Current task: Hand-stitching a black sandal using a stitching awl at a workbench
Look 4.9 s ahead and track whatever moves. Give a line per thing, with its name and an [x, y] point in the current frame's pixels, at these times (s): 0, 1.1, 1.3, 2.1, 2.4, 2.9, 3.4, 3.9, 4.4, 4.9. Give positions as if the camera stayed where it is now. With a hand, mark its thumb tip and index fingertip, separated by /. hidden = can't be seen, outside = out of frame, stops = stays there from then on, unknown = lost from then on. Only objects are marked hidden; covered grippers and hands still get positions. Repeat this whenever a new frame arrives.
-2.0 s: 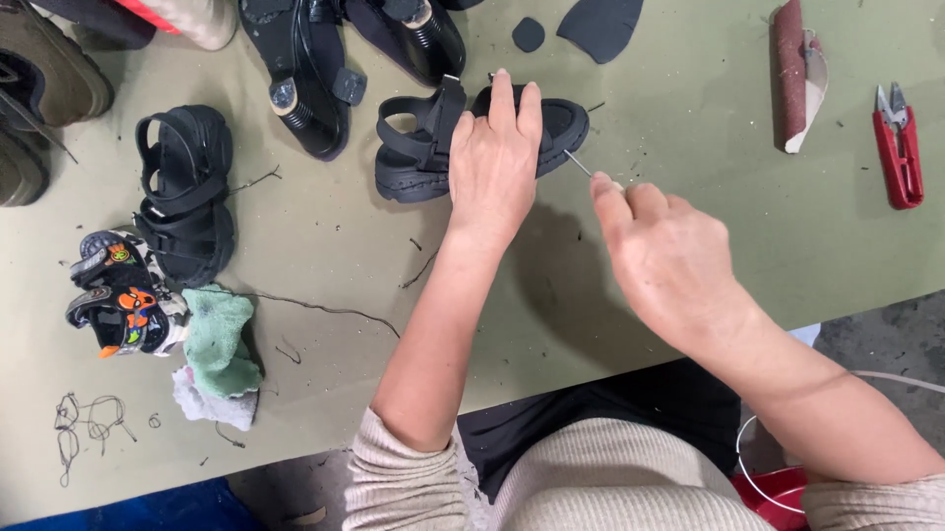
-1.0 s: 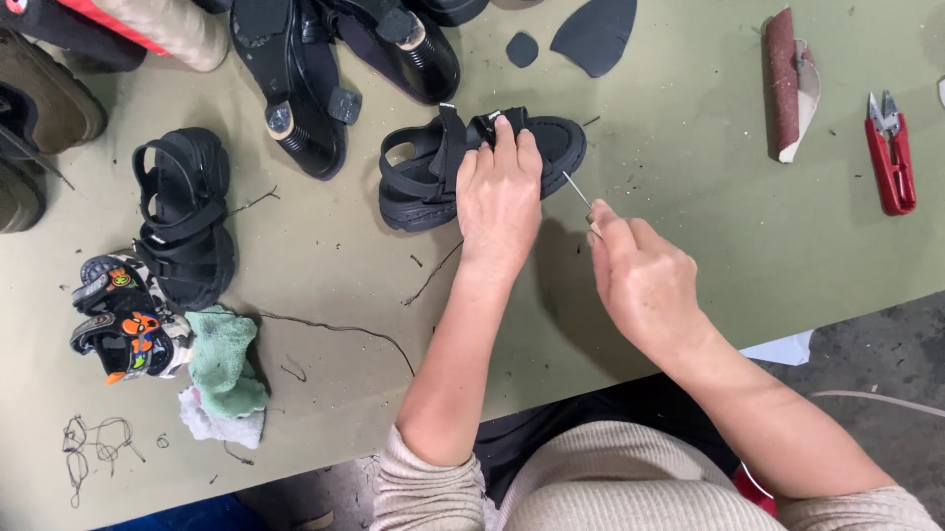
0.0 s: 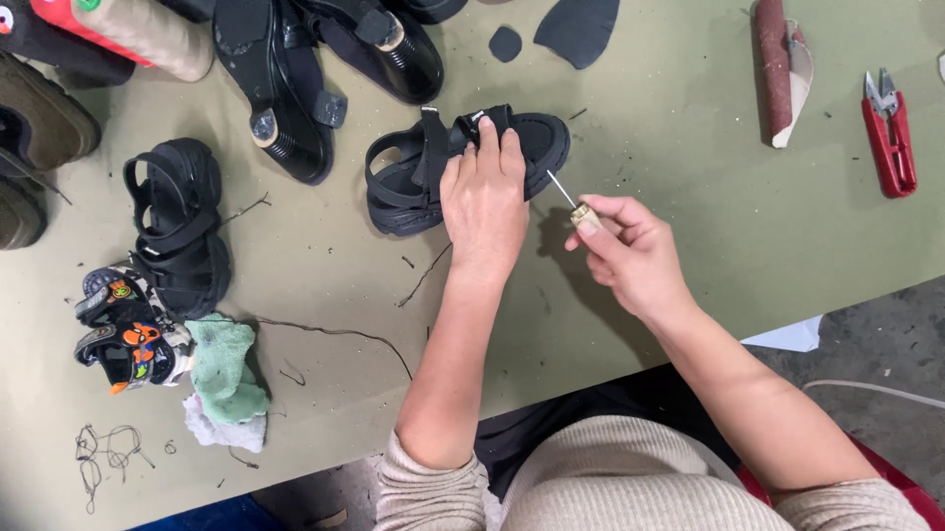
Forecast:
black strap sandal: [465, 168] [468, 188] [469, 200] [459, 179] [457, 172] [457, 167] [455, 164] [454, 165] [458, 167] [460, 169]
wooden-handled stitching awl: [585, 218] [584, 246] [576, 261] [567, 234] [566, 235] [565, 221] [565, 213] [568, 210] stops
left hand: [501, 157]/[506, 131] [505, 175]/[510, 149] [504, 186]/[513, 160] [481, 179]/[502, 171] [495, 163]/[504, 140] [497, 157]/[502, 132] stops
right hand: [588, 224]/[582, 197] [578, 256]/[581, 225] [577, 264]/[559, 245] [563, 240]/[553, 202] [565, 239]/[549, 209] [563, 237]/[560, 200] [563, 230]/[561, 192] [570, 216]/[554, 185] [573, 204]/[553, 180] [562, 220]/[560, 183]

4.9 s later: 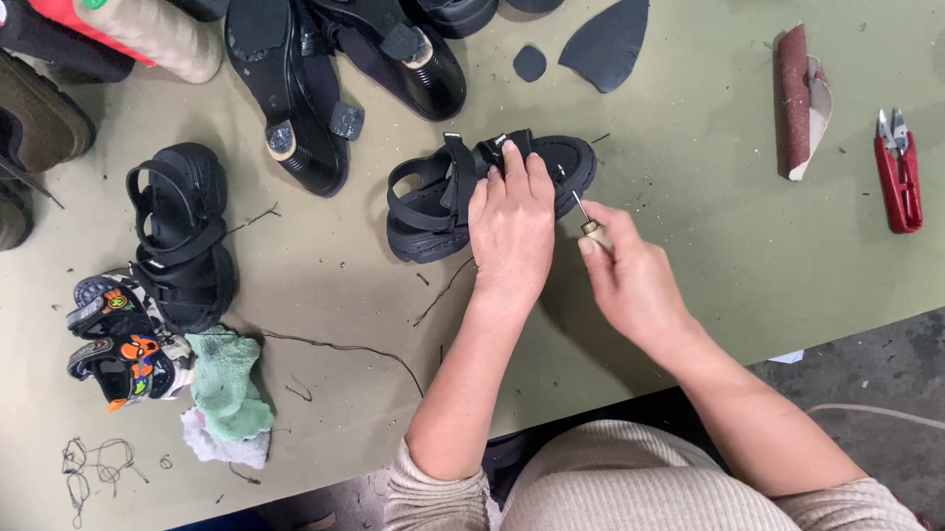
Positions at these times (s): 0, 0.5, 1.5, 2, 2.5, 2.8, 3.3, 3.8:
black strap sandal: [490, 195] [488, 199] [473, 239] [476, 254] stops
wooden-handled stitching awl: [594, 232] [595, 224] [565, 290] stops
black stitching thread: [443, 292] [443, 292] [443, 292] [443, 292] [443, 297] [505, 281] [508, 262] [514, 220]
left hand: [530, 176]/[531, 155] [526, 178]/[529, 159] [536, 282]/[525, 216] [528, 274]/[525, 263] [541, 288]/[538, 293] [528, 302]/[531, 280] [502, 278]/[525, 273] [492, 219]/[505, 233]
right hand: [588, 247]/[587, 209] [591, 242]/[585, 214] [563, 308]/[570, 263] [561, 316]/[567, 276] [562, 319]/[565, 277] [563, 310]/[569, 267] stops

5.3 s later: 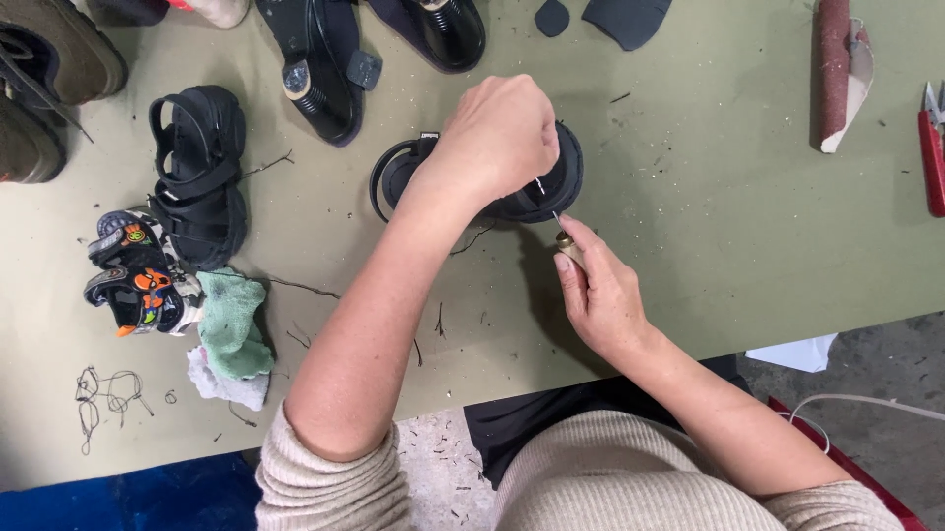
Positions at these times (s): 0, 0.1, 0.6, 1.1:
left hand: [507, 145]/[513, 144] [499, 140]/[508, 141] [487, 154]/[509, 158] [528, 159]/[531, 183]

